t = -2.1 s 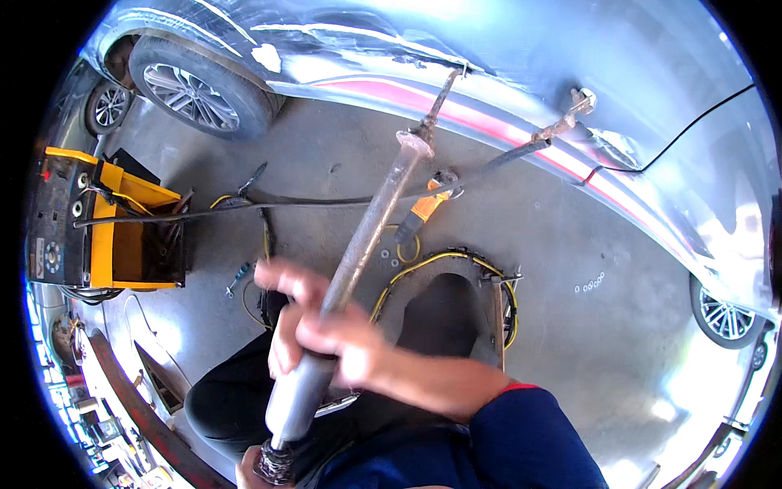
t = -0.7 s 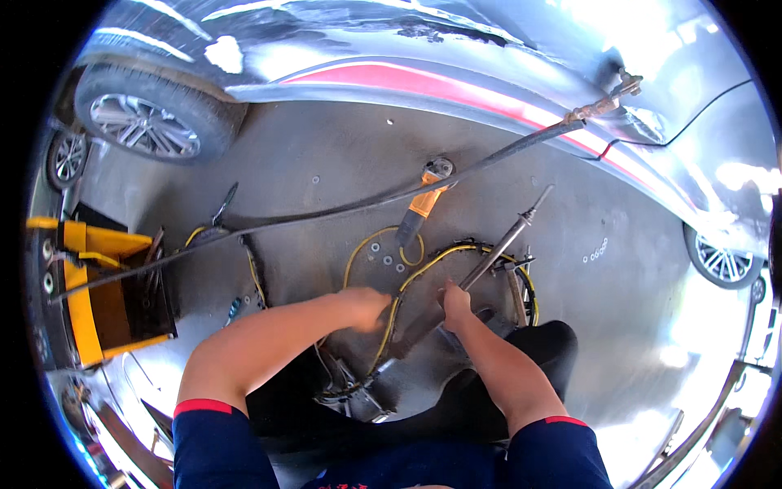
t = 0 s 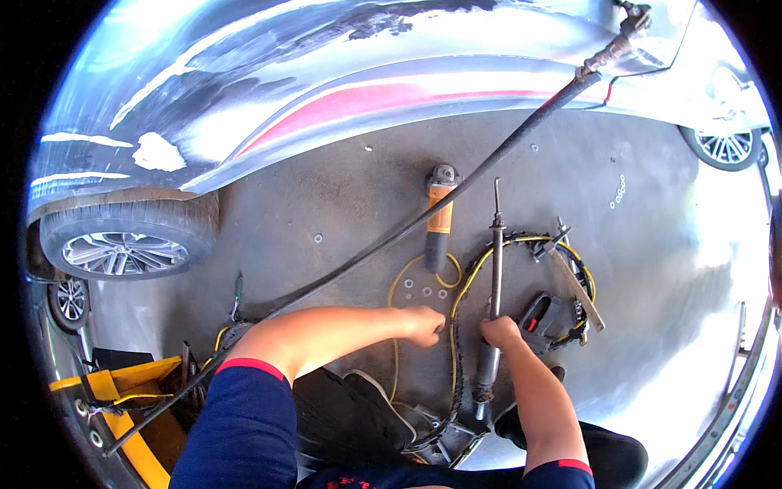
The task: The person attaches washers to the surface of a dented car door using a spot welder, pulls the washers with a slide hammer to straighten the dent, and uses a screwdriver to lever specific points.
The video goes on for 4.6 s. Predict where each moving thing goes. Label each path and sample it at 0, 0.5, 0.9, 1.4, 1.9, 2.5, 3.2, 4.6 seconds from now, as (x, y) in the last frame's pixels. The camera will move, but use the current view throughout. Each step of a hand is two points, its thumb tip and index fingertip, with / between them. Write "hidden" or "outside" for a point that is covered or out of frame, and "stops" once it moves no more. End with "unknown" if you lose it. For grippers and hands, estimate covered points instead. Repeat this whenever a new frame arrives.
long steel slide hammer: (495, 306) (547, 326) (569, 372) (563, 359) stops
wooden-handled body hammer: (572, 281) (572, 281) (572, 281) (572, 281) (572, 281) (544, 280) (538, 281) (521, 298)
left hand: (433, 338)/(437, 329) (434, 331)/(438, 322) (411, 330)/(410, 324) (418, 300)/(414, 294) (424, 307)/(423, 302) (383, 101)/(456, 53) (328, 103)/(393, 59) (327, 39)/outside
right hand: (485, 322)/(493, 329) (525, 334)/(525, 343) (561, 367)/(559, 381) (554, 353)/(560, 358) (580, 304)/(587, 289) (530, 301)/(541, 291) (527, 300)/(536, 292) (528, 329)/(536, 320)

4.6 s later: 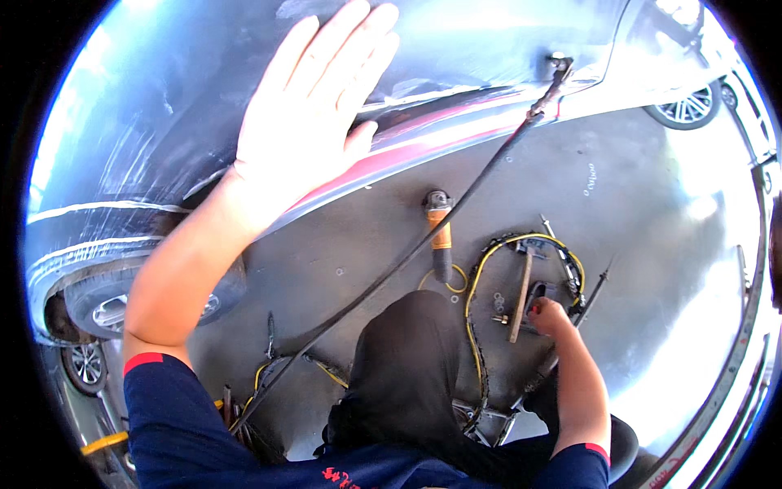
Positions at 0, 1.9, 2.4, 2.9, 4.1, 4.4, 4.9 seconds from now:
wooden-handled body hammer: (523, 291) (523, 291) (523, 291) (523, 308) (530, 230) stops
black spot welder gun: (533, 320) (533, 320) (533, 320) (533, 320) (531, 326) (531, 325) (516, 277)
bunch of metal washers: (499, 302) (499, 302) (494, 303) (486, 323) (460, 350) (459, 344) (417, 291)
right hand: (534, 315)/(539, 306) (499, 307)/(492, 296) (500, 310)/(495, 304) (512, 290)/(518, 279) (544, 309)/(533, 308) (538, 314)/(533, 311) (518, 320)/(507, 304)

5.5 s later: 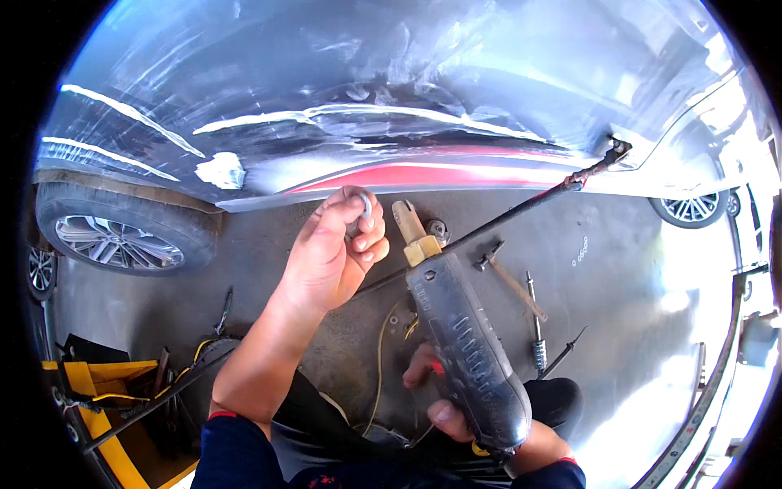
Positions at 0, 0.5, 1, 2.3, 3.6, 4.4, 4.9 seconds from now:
black spot welder gun: (467, 345) (469, 344) (489, 343) (495, 286) (513, 277) (521, 271) (521, 276)
bunch of metal washers: (356, 222) (375, 229) (404, 229) hidden hidden hidden hidden
small metal washer: (362, 203) (392, 201) (426, 203) (467, 129) (458, 134) (456, 128) (455, 127)
left hand: (359, 197)/(365, 208) (384, 197)/(390, 201) (411, 200)/(421, 204) (446, 145)/(472, 141) (448, 136)/(453, 162) stops
right hand: (420, 407)/(421, 376) (426, 398)/(420, 365) (448, 402)/(442, 368) (439, 320)/(447, 301) (457, 329)/(470, 293) (467, 332)/(487, 287) (462, 334)/(483, 291)

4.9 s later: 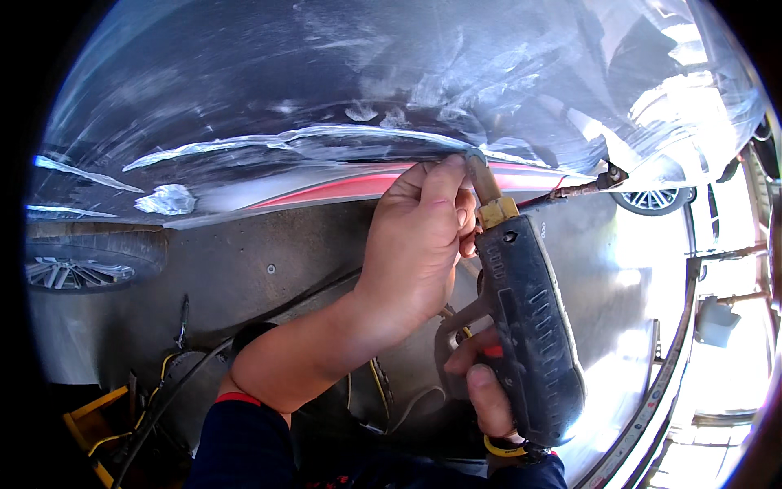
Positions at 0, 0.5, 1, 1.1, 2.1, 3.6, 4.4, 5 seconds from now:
black spot welder gun: (530, 324) (527, 324) (522, 354) (518, 351) (504, 345) (495, 337) (495, 337) (495, 362)
bunch of metal washers: hidden hidden (418, 226) (413, 231) (407, 227) hidden hidden (384, 229)
small metal washer: hidden hidden (424, 206) (418, 208) (431, 207) (459, 154) stops
left hand: (455, 159)/(465, 193) (454, 152)/(466, 188) (409, 188)/(452, 185) (409, 196)/(446, 189) (416, 202)/(458, 186) (447, 171)/(468, 178) (443, 169)/(463, 180) (385, 200)/(421, 185)
right hand: (468, 374)/(485, 328) (468, 372)/(498, 311) (475, 403)/(479, 359) (480, 401)/(483, 360) (466, 393)/(457, 372) (422, 375)/(450, 321) (430, 361)/(436, 345) (435, 407)/(451, 346)

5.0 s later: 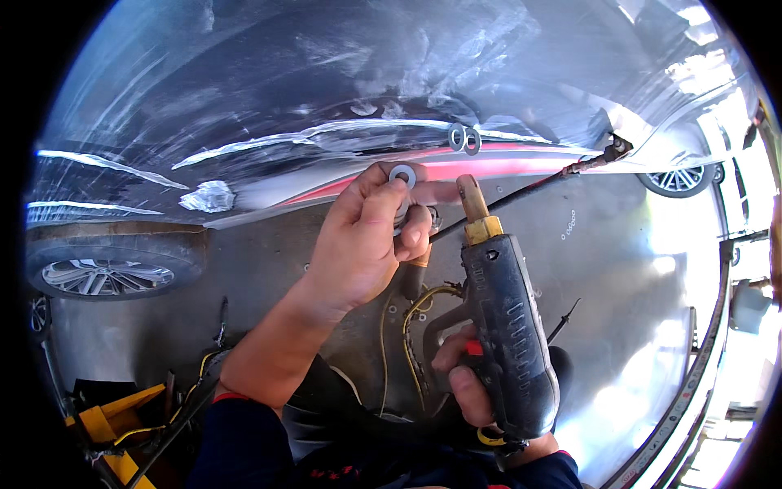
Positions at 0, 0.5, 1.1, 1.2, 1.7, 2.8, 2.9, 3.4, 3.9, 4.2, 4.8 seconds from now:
black spot welder gun: (510, 330) (490, 333) (492, 305) (491, 306) (489, 307) (477, 310) (476, 308) (485, 338) (476, 336) (469, 333) (492, 316)
bunch of metal washers: (401, 210) (401, 205) hidden hidden hidden hidden hidden hidden (362, 219) (370, 222) (397, 212)
small metal washer: (402, 177) (419, 172) (443, 139) stops
small metal washer: hidden hidden hidden hidden hidden hidden hidden hidden (376, 189) (389, 195) (419, 176)
left hand: (400, 185)/(430, 169) (402, 170)/(426, 173) (436, 167)/(465, 178) (440, 163)/(467, 164) (443, 163)/(467, 160) (421, 167)/(433, 180) (414, 167)/(431, 185) (395, 204)/(418, 180) (368, 192)/(403, 198) (372, 190)/(414, 194) (404, 177)/(457, 187)
right hand: (453, 376)/(467, 316) (439, 379)/(439, 341) (429, 347)/(442, 301) (428, 339)/(445, 297) (428, 339)/(433, 318) (421, 338)/(439, 310) (419, 339)/(439, 308) (428, 360)/(448, 332) (433, 379)/(428, 361) (430, 377)/(428, 356) (441, 373)/(447, 314)

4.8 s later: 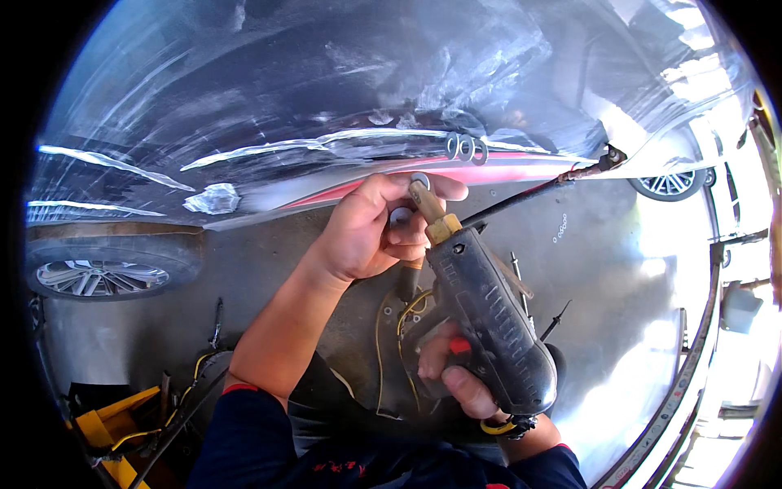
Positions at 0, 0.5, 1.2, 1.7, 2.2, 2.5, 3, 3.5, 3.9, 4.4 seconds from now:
black spot welder gun: (491, 318) (475, 311) (464, 310) (467, 310) (467, 307) (473, 352) (465, 339) (467, 344) (466, 341) (470, 329)
bunch of metal washers: (400, 218) hidden hidden hidden hidden (375, 226) (374, 222) hidden hidden hidden
small metal washer: (419, 182) (426, 160) (438, 142) stops
small metal washer: hidden hidden hidden hidden hidden (376, 193) (386, 192) (388, 192) (392, 193) (405, 186)
left hand: (407, 184)/(458, 194) (403, 158)/(414, 183) (427, 164)/(444, 164) (423, 170)/(438, 178) (382, 220)/(390, 209) (377, 199)/(394, 187) (374, 192)/(414, 196) (380, 188)/(397, 176) (381, 188)/(390, 188) (386, 183)/(402, 188)
right hand: (443, 373)/(448, 316) (424, 351)/(427, 324) (407, 337)/(426, 311) (416, 339)/(435, 315) (414, 340)/(435, 310) (424, 387)/(440, 361) (422, 382)/(422, 368) (426, 385)/(430, 365) (422, 380)/(432, 349) (422, 375)/(422, 355)

